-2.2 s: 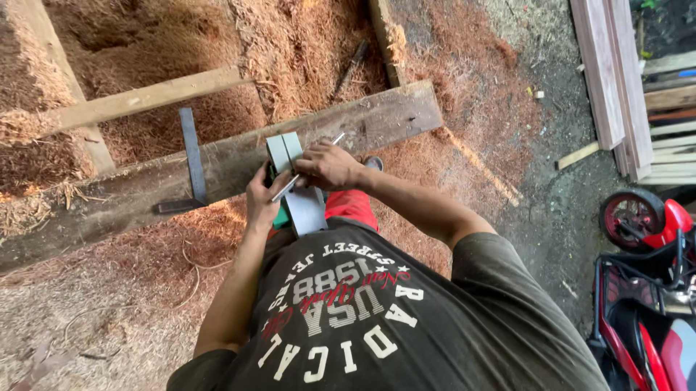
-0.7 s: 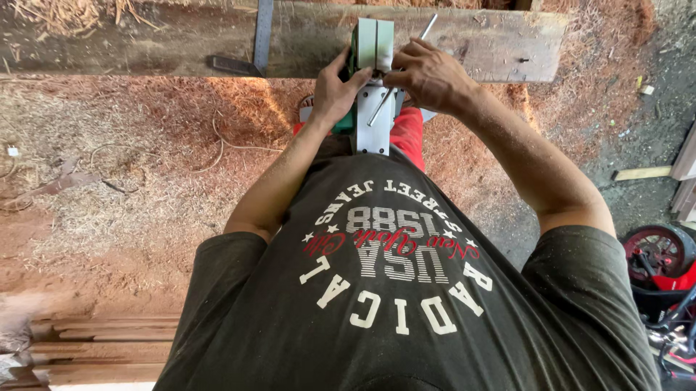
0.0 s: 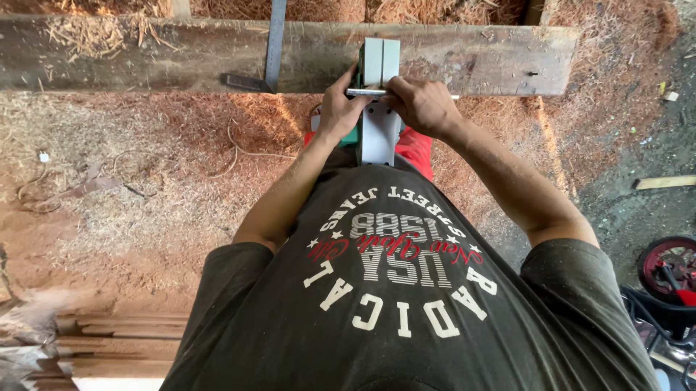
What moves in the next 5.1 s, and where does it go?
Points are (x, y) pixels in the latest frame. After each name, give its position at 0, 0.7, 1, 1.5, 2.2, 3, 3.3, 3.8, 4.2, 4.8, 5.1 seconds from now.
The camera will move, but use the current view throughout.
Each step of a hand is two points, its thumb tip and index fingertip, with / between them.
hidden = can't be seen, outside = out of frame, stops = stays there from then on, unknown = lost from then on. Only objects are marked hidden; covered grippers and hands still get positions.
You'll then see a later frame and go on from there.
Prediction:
metal T-handle socket wrench: (396, 95) (395, 82) (387, 78) (374, 83) (372, 80) (477, 47) stops
left hand: (374, 92)/(362, 64) (369, 87)/(359, 65) (364, 89)/(360, 66) (367, 88)/(359, 62) (358, 86)/(353, 59) (332, 103)/(334, 92) (327, 117)/(328, 104) (346, 97)/(338, 86) (366, 87)/(354, 71) stops
right hand: (383, 99)/(392, 92) (385, 86)/(397, 79) (380, 83)/(382, 75) (362, 88)/(368, 83) (362, 93)/(367, 77) (561, 56)/(584, 51) (547, 53)/(551, 52) (401, 97)/(391, 90) (392, 91)/(393, 82) (392, 84)/(394, 81) (383, 86)/(387, 82)

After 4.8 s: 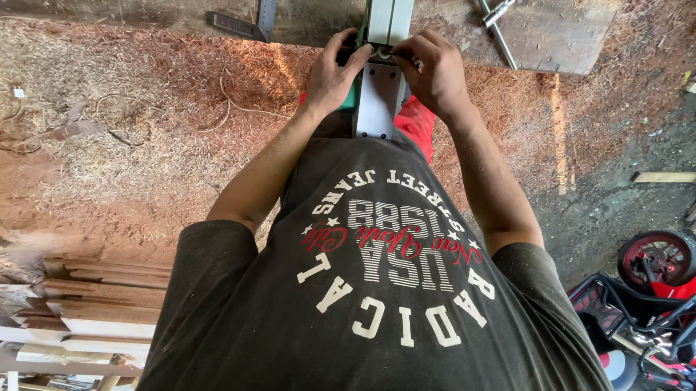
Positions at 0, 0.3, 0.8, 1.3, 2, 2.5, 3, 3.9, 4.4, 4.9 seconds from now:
right hand: (399, 56)/(401, 52) (389, 58)/(394, 54) (395, 50)/(397, 53) (388, 50)/(401, 47) (387, 52)/(409, 62) (388, 49)/(403, 57) (380, 52)/(397, 57) (388, 52)/(391, 46) (390, 48)/(415, 63) (388, 52)/(409, 53)

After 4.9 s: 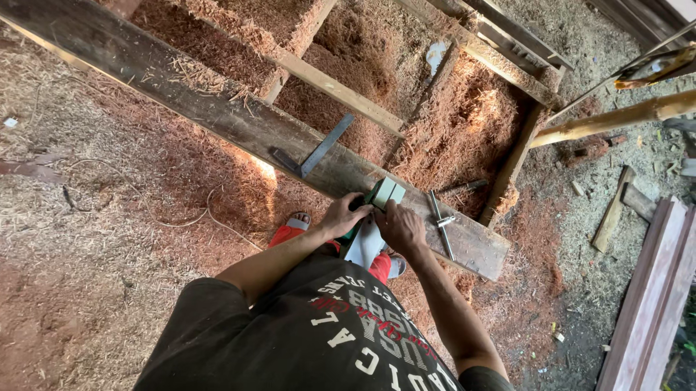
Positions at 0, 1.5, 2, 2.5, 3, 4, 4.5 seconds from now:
right hand: (377, 213)/(390, 219) (380, 206)/(385, 207) (382, 208)/(388, 217) (379, 217)/(388, 213) (377, 212)/(386, 209) (375, 211)/(382, 206) (372, 205)/(378, 209)

